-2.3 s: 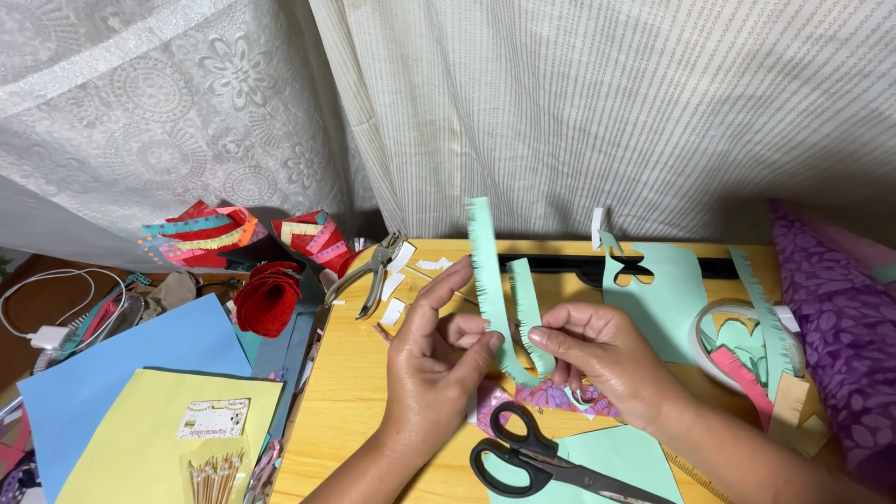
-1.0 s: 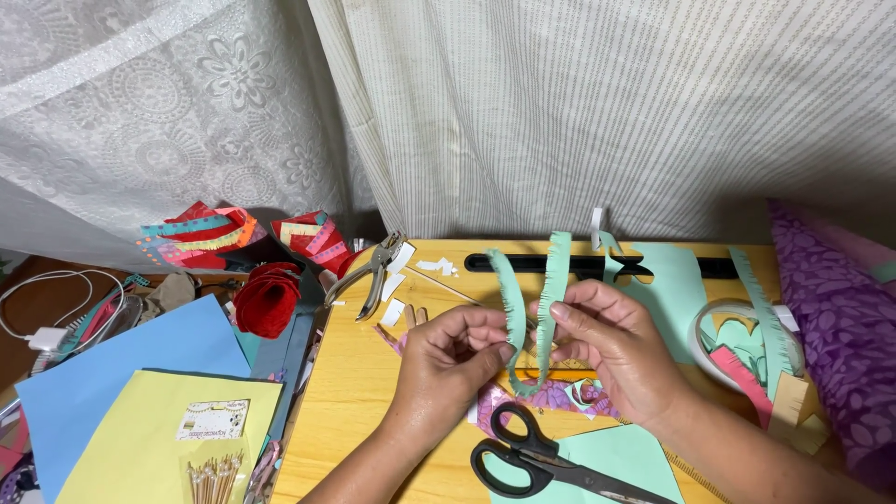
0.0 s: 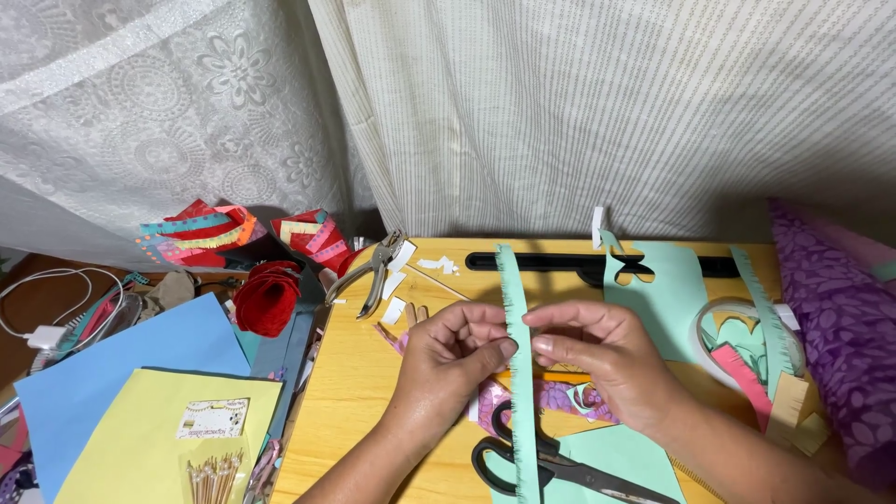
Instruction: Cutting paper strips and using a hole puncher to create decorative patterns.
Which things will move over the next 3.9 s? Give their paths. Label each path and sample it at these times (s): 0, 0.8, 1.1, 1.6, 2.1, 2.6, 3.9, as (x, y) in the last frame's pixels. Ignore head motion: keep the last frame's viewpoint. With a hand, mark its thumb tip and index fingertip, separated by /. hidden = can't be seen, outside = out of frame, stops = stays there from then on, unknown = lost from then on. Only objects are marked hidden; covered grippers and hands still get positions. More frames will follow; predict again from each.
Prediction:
mint green fringed paper strip: (522, 385) (592, 374) (676, 314) (842, 412) (786, 361) stops
black-handled scissors: (552, 463) (552, 463) (552, 463) (552, 463) (552, 463) (574, 473) (427, 373)
creased mint green paper sheet: (605, 469) (605, 469) (605, 469) (605, 469) (605, 469) (605, 469) (577, 491)
left hand: (512, 350)/(510, 322) (518, 355)/(524, 344) (520, 355)/(524, 348) (517, 355)/(521, 346) (524, 372)/(531, 379) (578, 492)/(574, 453) (427, 395)/(435, 373)
right hand: (537, 348)/(526, 323) (584, 289)/(578, 261) (654, 249)/(643, 222) (845, 337)/(821, 336) (688, 365)/(682, 327) (612, 417)/(586, 389) outside/(541, 455)

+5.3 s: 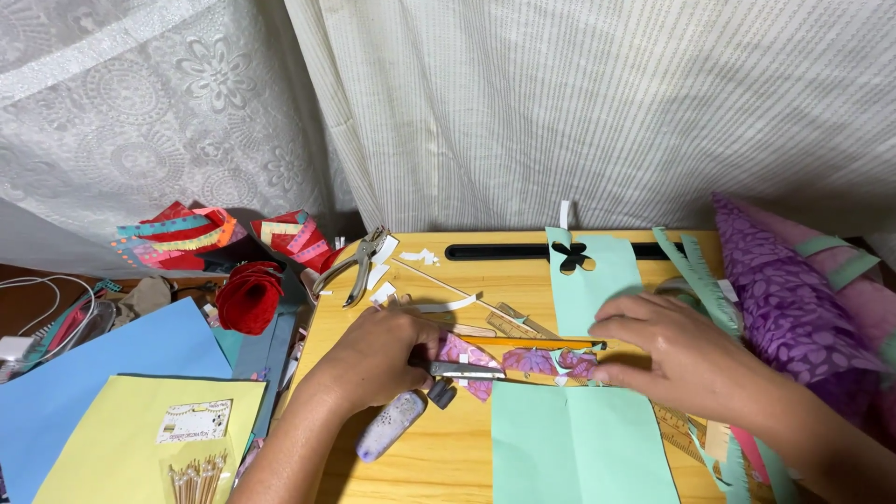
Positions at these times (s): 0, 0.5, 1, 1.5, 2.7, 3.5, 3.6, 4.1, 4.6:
black-handled scissors: (427, 368) (364, 377) stops
creased mint green paper sheet: (577, 451) (562, 433) (483, 259) (456, 242) (532, 371) (532, 413) (541, 417) (552, 435) (552, 435)
left hand: (421, 384)/(420, 372) (514, 417)/(481, 398) (411, 268)/(413, 268) (398, 268)/(396, 270) (462, 333)/(455, 323) (470, 363)/(485, 335) (482, 370)/(493, 341) (390, 277)/(408, 275) (391, 268)/(396, 271)
right hand: (595, 376)/(589, 339) (570, 426)/(541, 352) (608, 326)/(642, 230) (592, 341)/(588, 280) (597, 369)/(568, 338) (608, 264)/(602, 230) (598, 266)/(597, 228) (599, 278)/(593, 232) (596, 266)/(598, 251)

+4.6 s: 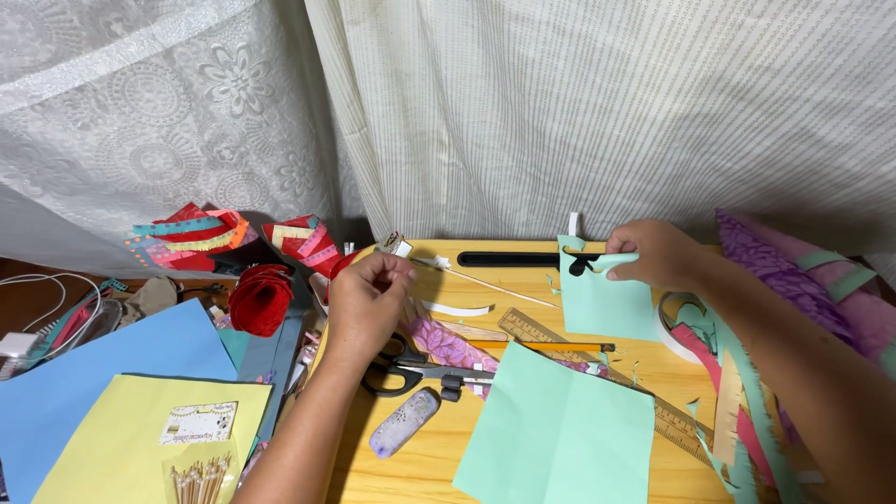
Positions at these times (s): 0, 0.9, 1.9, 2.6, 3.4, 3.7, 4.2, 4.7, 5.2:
mint green paper with flower cutout: (609, 293) (551, 360) (596, 351) (604, 335) (610, 345) (617, 355) (613, 338) (601, 328) (650, 269)
metal plier hole puncher: (389, 246) (389, 246) (366, 254) (521, 268) (602, 317) (622, 326) (535, 283) (493, 294) (530, 332)
left hand: (408, 273)/(413, 276) (517, 343)/(510, 338) (348, 263)/(348, 276) (444, 270)/(498, 291) (512, 362)/(548, 334) (555, 367)/(567, 356) (498, 343)/(510, 308) (510, 328)/(478, 325) (538, 356)/(530, 357)
right hand: (608, 277)/(609, 262) (586, 319)/(601, 262) (621, 326)/(618, 308) (624, 328)/(671, 355) (607, 344)/(585, 328) (600, 342)/(569, 336) (619, 318)/(607, 329) (688, 294)/(599, 303) (637, 318)/(668, 375)

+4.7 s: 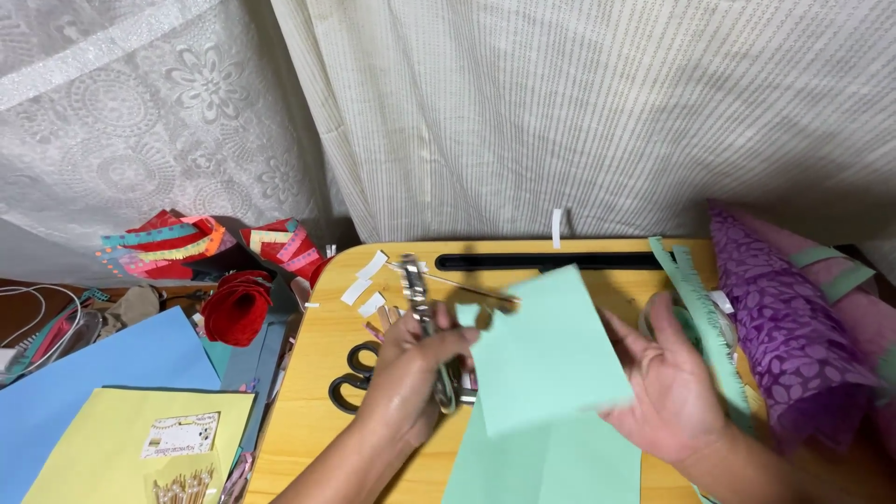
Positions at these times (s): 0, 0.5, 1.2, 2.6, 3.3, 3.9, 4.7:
mint green paper with flower cutout: (549, 350) (598, 286) (599, 285) (550, 349) (602, 307) (588, 356) (612, 322)
metal plier hole puncher: (424, 319) (465, 361) (457, 339) (440, 329) (456, 351) (472, 353) (523, 365)
left hand: (478, 337)/(444, 336) (509, 365)/(501, 367) (459, 368)/(459, 366) (488, 342)/(477, 343) (494, 348)/(481, 353) (522, 371)/(496, 362) (505, 417)/(559, 370)
right hand: (664, 297)/(577, 305) (611, 322)/(642, 383) (635, 302)/(577, 276) (586, 357)/(562, 316) (616, 357)/(623, 356) (548, 398)/(531, 356) (591, 349)/(601, 369)

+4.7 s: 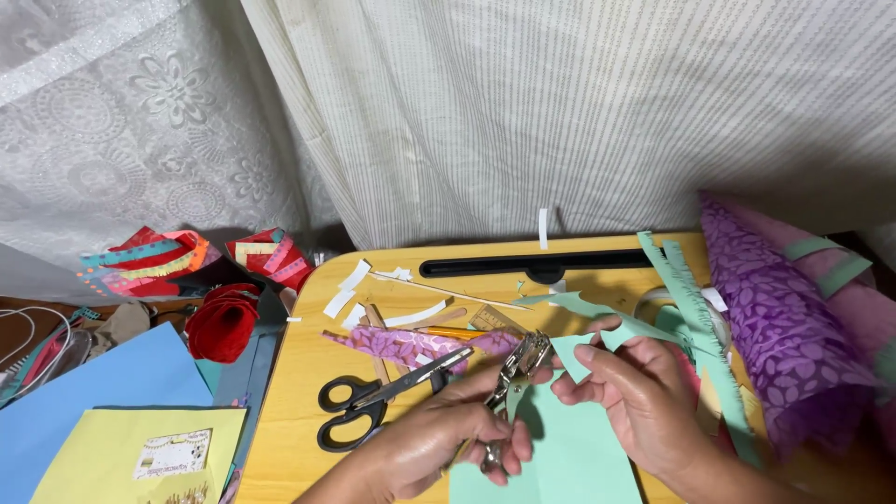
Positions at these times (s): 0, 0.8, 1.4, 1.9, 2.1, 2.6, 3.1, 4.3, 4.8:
mint green paper with flower cutout: (605, 325) (606, 334) (618, 322) (613, 319) (611, 320) (613, 329) (608, 340) (614, 341) (622, 338)
metal plier hole puncher: (511, 378) (520, 391) (519, 386) (519, 384) (520, 383) (520, 384) (522, 399) (506, 387) (502, 387)
left hand: (496, 431)/(551, 378) (493, 438)/(544, 404) (513, 425)/(533, 422) (526, 418)/(507, 435) (528, 418)/(507, 437) (529, 417)/(512, 433) (530, 423)/(497, 435) (508, 420)/(476, 434) (507, 420)/(498, 427)
right hand: (584, 354)/(595, 374) (584, 369)/(600, 387) (588, 371)/(601, 378) (580, 365)/(596, 378) (582, 366)/(594, 372) (584, 360)/(594, 372) (558, 368)/(558, 382) (560, 371)/(592, 372) (562, 371)/(591, 384)

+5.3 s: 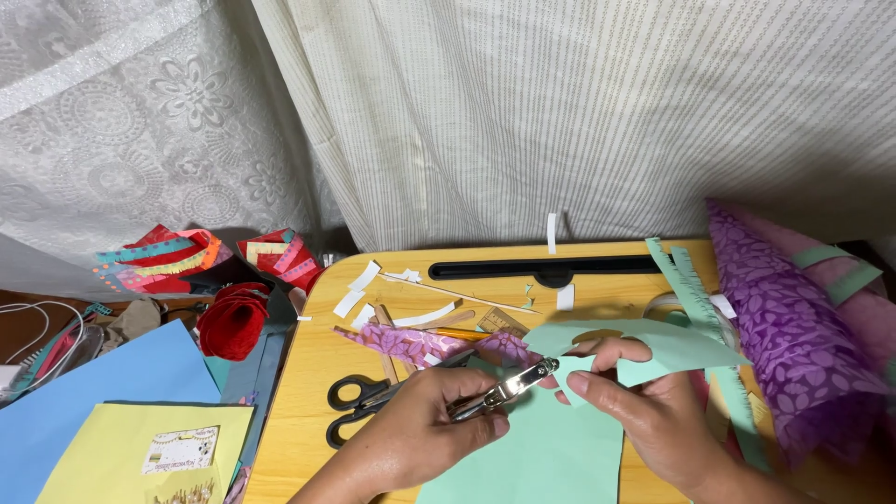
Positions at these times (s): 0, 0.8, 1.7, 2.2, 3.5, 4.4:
mint green paper with flower cutout: (637, 340) (637, 339) (639, 338) (631, 362) (638, 338) (654, 343)
metal plier hole puncher: (507, 389) (515, 390) (518, 388) (528, 411) (513, 382) (516, 386)
left hand: (505, 421)/(494, 429) (509, 425)/(485, 437) (520, 419)/(485, 434) (537, 435)/(509, 441) (516, 408)/(490, 424) (517, 416)/(492, 431)
right hand: (572, 376)/(585, 400) (574, 373)/(596, 392) (571, 373)/(592, 388) (552, 390)/(550, 412) (574, 375)/(562, 392) (571, 370)/(590, 388)

